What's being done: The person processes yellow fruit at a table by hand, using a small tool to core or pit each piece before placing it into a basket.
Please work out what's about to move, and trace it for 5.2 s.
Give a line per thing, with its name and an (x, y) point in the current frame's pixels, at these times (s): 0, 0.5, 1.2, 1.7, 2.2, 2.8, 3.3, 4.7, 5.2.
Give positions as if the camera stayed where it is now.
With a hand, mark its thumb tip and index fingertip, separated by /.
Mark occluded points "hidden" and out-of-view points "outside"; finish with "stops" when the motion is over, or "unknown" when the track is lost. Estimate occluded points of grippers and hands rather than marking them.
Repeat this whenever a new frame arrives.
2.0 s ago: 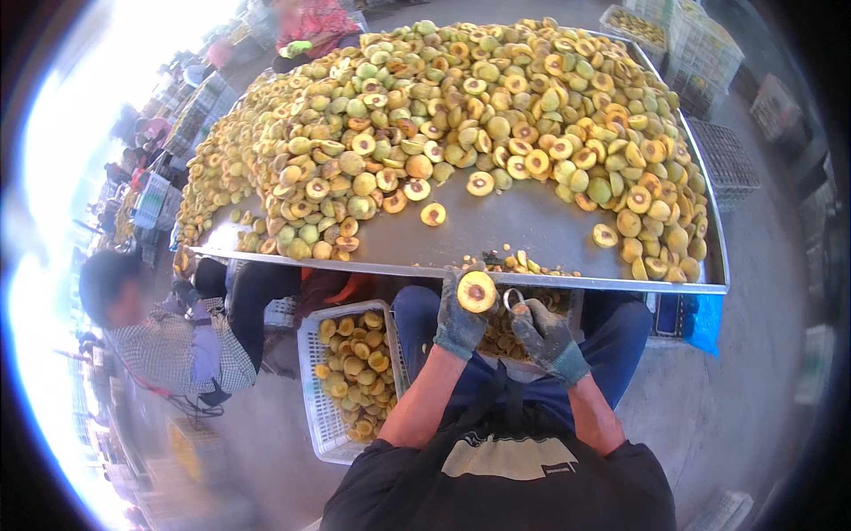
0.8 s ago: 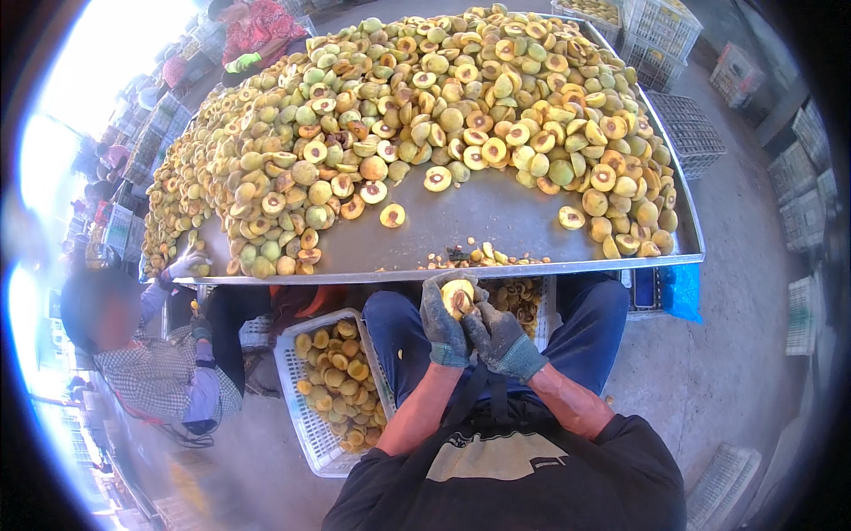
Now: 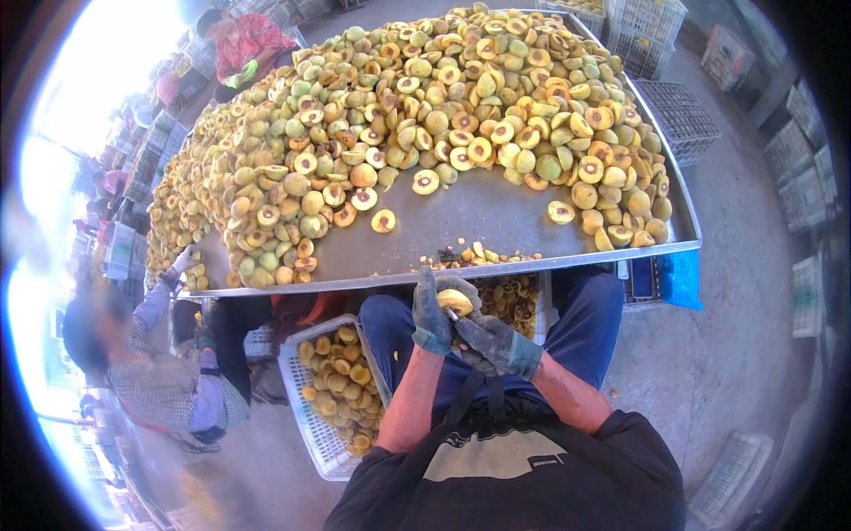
metal loop pitting tool: (451, 315) (464, 315) (467, 317) (487, 291) (446, 292) (449, 297) (470, 279) (486, 296) (467, 274)
yellow peach half: (453, 303) (462, 303) (463, 295) (421, 279) (437, 290) (437, 296) (414, 306) hidden hidden
yellow peach half: (383, 222) (383, 222) (383, 222) (383, 222) (383, 222) (383, 222) (383, 222) (435, 253) (456, 269)
left hand: (421, 269)/(469, 293) (432, 272)/(472, 290) (443, 264)/(475, 281) (393, 262)/(422, 255) (419, 277)/(441, 271) (420, 281)/(438, 276) (389, 297)/(395, 288) (438, 245)/(445, 235) (467, 268)/(458, 243)
right hand: (463, 321)/(469, 348) (475, 319)/(480, 349) (483, 321)/(488, 347) (493, 305)/(496, 310) (450, 294)/(450, 290) (456, 298)/(457, 296) (474, 295)/(478, 296) (490, 307)/(492, 305) (476, 291)/(479, 275)

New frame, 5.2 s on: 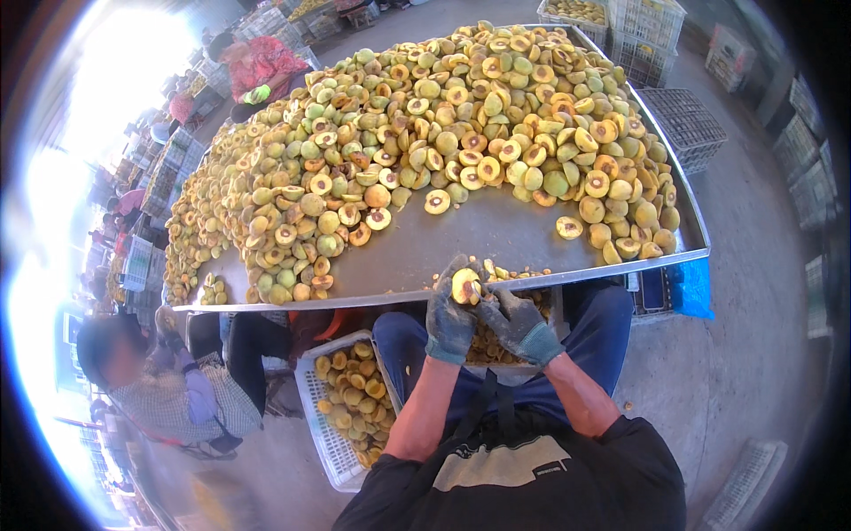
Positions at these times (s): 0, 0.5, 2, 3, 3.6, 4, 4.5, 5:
metal loop pitting tool: (476, 291) (477, 298) (508, 301) (489, 290) (471, 278) (474, 283) (484, 297) (483, 300)
yellow peach half: (437, 202) (437, 202) (437, 202) (450, 259) (461, 275) (468, 277) (484, 284) (487, 287)
left hand: (476, 285)/(467, 260) (434, 272)/(468, 269) (398, 234)/(387, 221) (422, 252)/(448, 237) (433, 263)/(458, 249) (434, 263)/(464, 256) (465, 262)/(481, 262) (463, 262)/(486, 270)
right hand: (485, 306)/(488, 291) (479, 311)/(481, 298) (512, 312)/(518, 311) (498, 306)/(497, 297) (477, 294)/(483, 287) (481, 302)/(483, 298) (488, 313)/(480, 321) (488, 318)/(480, 333)

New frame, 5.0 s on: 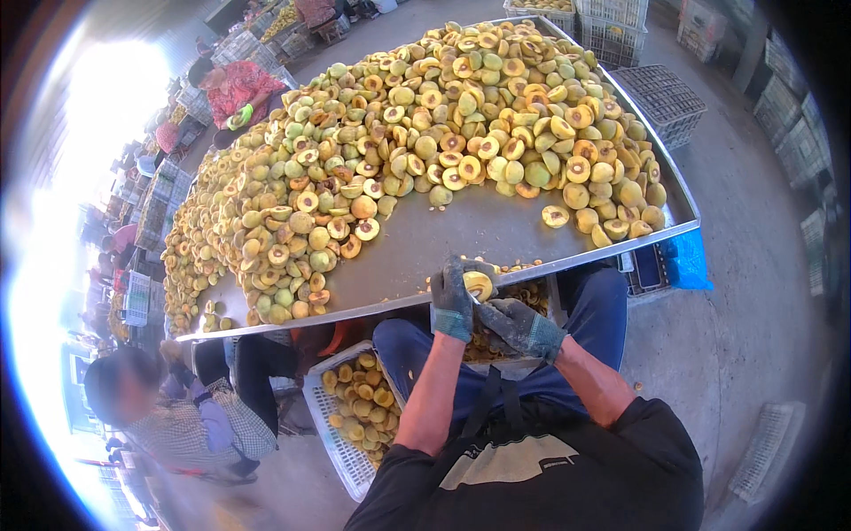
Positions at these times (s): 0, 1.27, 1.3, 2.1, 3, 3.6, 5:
metal loop pitting tool: (475, 297) (488, 305) (490, 302) (513, 305) (483, 270) (478, 283) (481, 278)
yellow peach half: (556, 216) (556, 216) (556, 216) (549, 225) (479, 266) (475, 276) (476, 273)
left hand: (452, 263)/(476, 267) (309, 374)/(311, 371) (314, 362)/(317, 358) (548, 226)/(536, 217) (480, 261)/(476, 245) (442, 262)/(473, 257) (439, 261)/(468, 252)
right hand: (481, 315)/(476, 331) (498, 303)/(498, 330) (499, 302)/(499, 328) (522, 301)/(515, 333) (494, 286)/(495, 275) (486, 301)/(486, 295) (484, 297)/(494, 292)

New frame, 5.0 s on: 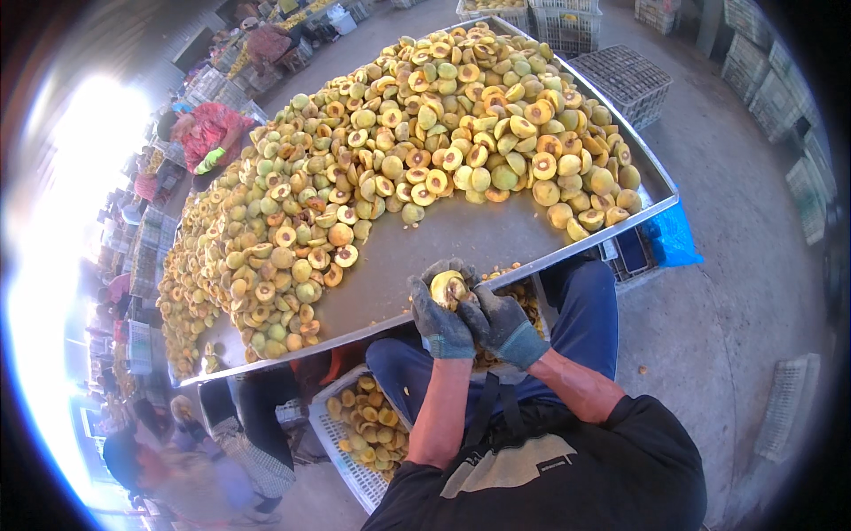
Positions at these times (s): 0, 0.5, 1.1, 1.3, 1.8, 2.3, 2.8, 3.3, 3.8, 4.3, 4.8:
metal loop pitting tool: (457, 291) (461, 297) (463, 306) (459, 308) (463, 306) (470, 309) (459, 309) (464, 329) (470, 324) (485, 314) (490, 311)
yellow peach half: (448, 288) (451, 293) (453, 298) (449, 299) (458, 295) (461, 302) (445, 299) (354, 350) hidden hidden hidden
left hand: (414, 280)/(442, 266) (420, 284)/(449, 273) (423, 275)/(463, 281) (419, 273)/(463, 284) (433, 265)/(473, 281) (441, 266)/(483, 288) (421, 269)/(457, 283) (327, 343)/(348, 330) (323, 412)/(322, 406) (462, 314)/(457, 304) (417, 225)/(406, 217)
right hand: (463, 309)/(473, 302) (466, 315)/(469, 307) (471, 318)/(468, 322) (469, 318)/(463, 319) (473, 320)/(458, 319) (481, 313)/(483, 338) (471, 321)/(480, 339) (478, 329)/(487, 340) (475, 330)/(483, 330) (491, 329)/(498, 327) (493, 323)/(495, 325)

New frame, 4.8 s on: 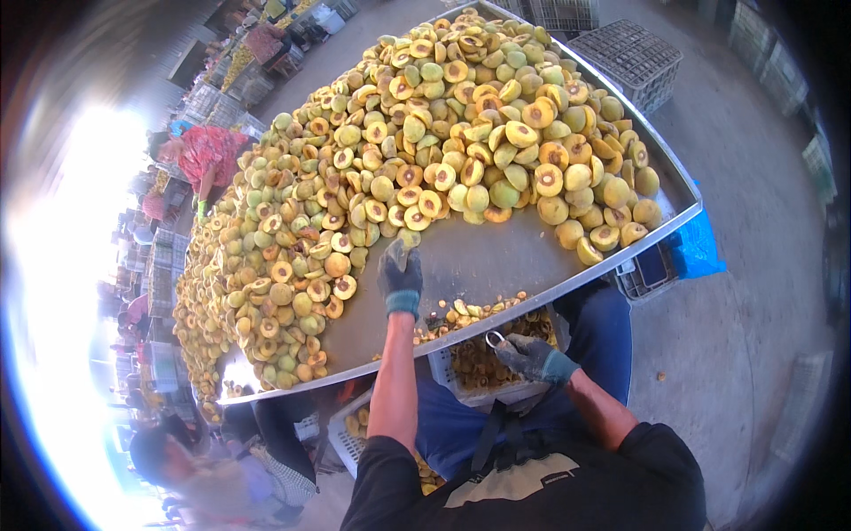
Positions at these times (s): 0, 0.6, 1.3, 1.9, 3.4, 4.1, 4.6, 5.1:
metal loop pitting tool: (496, 340) (491, 342) (461, 338) (467, 346) (478, 372) (485, 354) (483, 363) (474, 347)
greenish peach half: (408, 239) (422, 269) (447, 341) (457, 342) (366, 391) hidden hidden hidden
yellow peach half: (429, 203) (429, 203) (429, 203) (429, 203) (429, 203) (429, 203) (423, 216) (405, 307)
left hand: (415, 252)/(402, 242) (421, 266)/(420, 256) (446, 333)/(448, 318) (425, 326)/(451, 320) (378, 375)/(360, 370) (394, 280)/(386, 268) (434, 219)/(413, 215) (406, 297)/(420, 281)
right hand: (500, 353)/(503, 353) (501, 353)/(495, 359) (469, 355)/(473, 339) (471, 361)/(472, 354) (490, 380)/(489, 375) (493, 366)/(501, 365) (491, 370)/(497, 367) (484, 360)/(484, 362)

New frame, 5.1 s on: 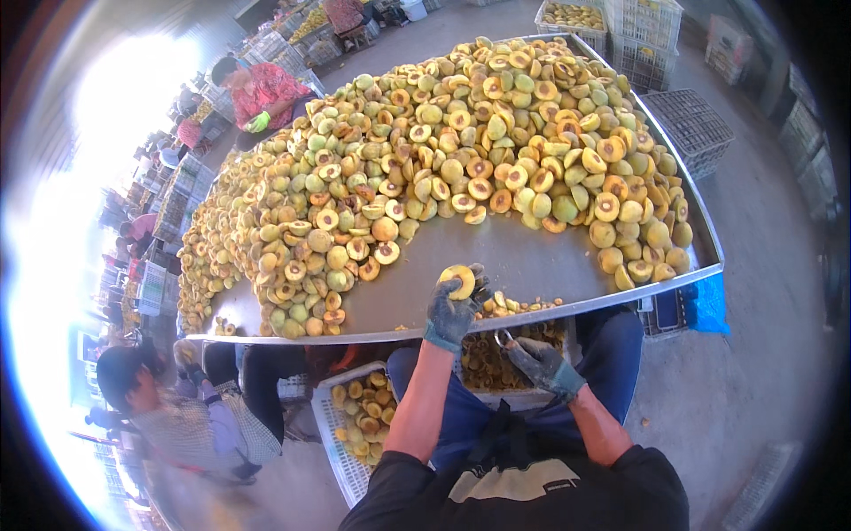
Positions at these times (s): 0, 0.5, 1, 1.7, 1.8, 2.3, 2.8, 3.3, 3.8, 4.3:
metal loop pitting tool: (504, 339) (487, 316) (494, 322) (492, 333) (489, 337) (483, 340) (484, 346) (498, 364) (495, 343) (494, 352)
yellow peach half: (456, 281) (472, 319) (483, 323) (487, 328) (486, 331) (481, 336) (483, 342) (419, 351) hidden hidden
left hand: (452, 275)/(467, 265) (494, 316)/(478, 292) (476, 307)/(485, 299) (470, 310)/(490, 309) (472, 309)/(492, 310) (449, 304)/(488, 318) (462, 299)/(499, 331) (389, 323)/(413, 326) (349, 364)/(345, 359) (471, 224)/(455, 222)
right hand: (512, 353)/(509, 356) (494, 335)/(497, 331) (499, 336)/(500, 337) (494, 350)/(488, 349) (494, 354)/(487, 353) (491, 352)/(489, 368) (499, 357)/(499, 378) (502, 368)/(508, 372) (502, 351)/(505, 363) (503, 361)/(502, 364)

